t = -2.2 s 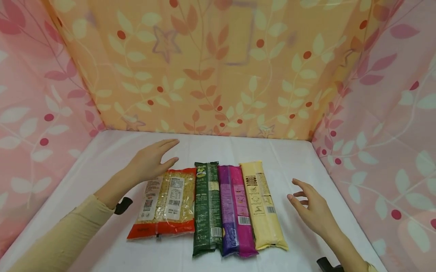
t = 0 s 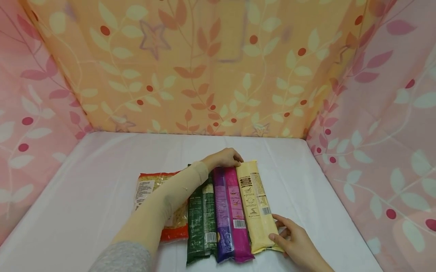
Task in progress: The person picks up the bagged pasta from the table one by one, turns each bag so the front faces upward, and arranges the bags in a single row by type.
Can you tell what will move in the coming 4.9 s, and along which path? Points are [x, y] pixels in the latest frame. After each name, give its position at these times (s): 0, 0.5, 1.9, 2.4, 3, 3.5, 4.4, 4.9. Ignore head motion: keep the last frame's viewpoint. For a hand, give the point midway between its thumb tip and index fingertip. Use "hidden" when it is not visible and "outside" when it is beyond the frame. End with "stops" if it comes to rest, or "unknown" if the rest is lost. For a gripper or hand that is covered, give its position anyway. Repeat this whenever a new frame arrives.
yellow spaghetti bag: [257, 205] [258, 203] [258, 201] [252, 198] [248, 199] [244, 201] [264, 201] [262, 203]
left hand: [242, 164] [241, 164] [253, 155] [245, 156] [238, 159] [236, 159] [245, 162] [244, 162]
right hand: [270, 227] [271, 223] [267, 218] [259, 213] [261, 220] [255, 219] [276, 216] [275, 218]

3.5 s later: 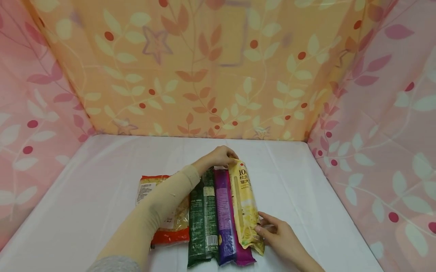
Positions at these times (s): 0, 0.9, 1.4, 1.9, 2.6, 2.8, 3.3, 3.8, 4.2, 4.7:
yellow spaghetti bag: [245, 203] [265, 203] [263, 206] [263, 206] [256, 180] [253, 171] [250, 165] stops
left hand: [237, 161] [246, 164] [245, 165] [243, 165] [238, 148] [238, 142] [241, 144] [242, 145] [243, 146] [232, 160]
right hand: [256, 222] [278, 218] [276, 221] [275, 220] [268, 191] [263, 180] [259, 172] [259, 174] [261, 175] [257, 197]

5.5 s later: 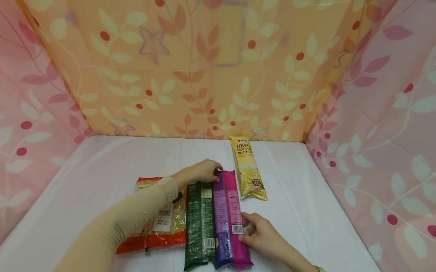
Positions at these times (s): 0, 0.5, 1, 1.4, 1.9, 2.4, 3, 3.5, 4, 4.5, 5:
purple spaghetti bag: [230, 218] [231, 217] [236, 213] [236, 210] [234, 210] [231, 211] [229, 211] [225, 213] [234, 209] [232, 214] [230, 215]
left hand: [220, 177] [220, 176] [225, 174] [223, 174] [230, 161] [228, 167] [222, 168] [218, 169] [225, 170] [223, 174] [217, 171]
right hand: [239, 228] [239, 225] [244, 220] [240, 218] [236, 217] [228, 219] [238, 220] [231, 223] [243, 221] [239, 221] [240, 224]

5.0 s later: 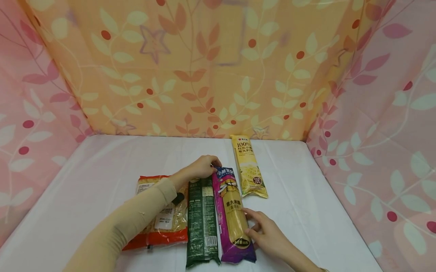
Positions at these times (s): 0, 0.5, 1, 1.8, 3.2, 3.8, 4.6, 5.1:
purple spaghetti bag: [232, 213] [232, 209] [231, 178] [228, 165] stops
left hand: [218, 169] [218, 166] [218, 144] [224, 140] [211, 161] [199, 173] stops
right hand: [241, 221] [240, 215] [238, 184] [235, 168] [232, 193] [217, 217] [210, 221] [213, 216]

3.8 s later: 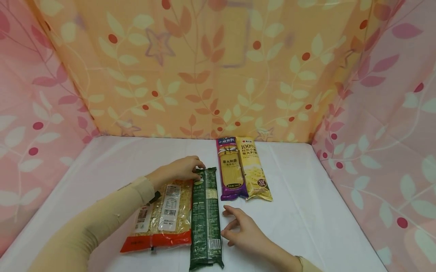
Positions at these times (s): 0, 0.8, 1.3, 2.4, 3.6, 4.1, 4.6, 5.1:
green spaghetti bag: [206, 217] [205, 216] [209, 214] [211, 210] [203, 212] [209, 210] [213, 211] [213, 213]
left hand: [203, 175] [201, 177] [201, 174] [213, 162] [198, 168] [201, 167] stops
right hand: [221, 220] [214, 224] [216, 218] [209, 218] [209, 223] [216, 220] [217, 219] [219, 222]

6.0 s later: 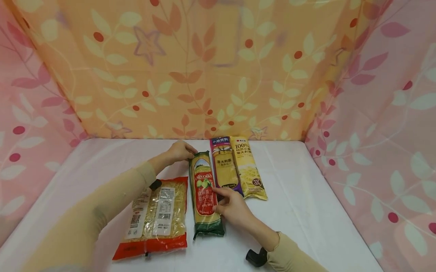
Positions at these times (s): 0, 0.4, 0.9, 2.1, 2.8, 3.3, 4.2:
green spaghetti bag: [205, 193] [203, 173] [206, 168] [205, 169] stops
left hand: [194, 156] [194, 140] [201, 140] [197, 143] [164, 164] [142, 187] [143, 190]
right hand: [211, 199] [207, 178] [210, 170] [209, 175] [197, 205] [182, 227] [180, 216]

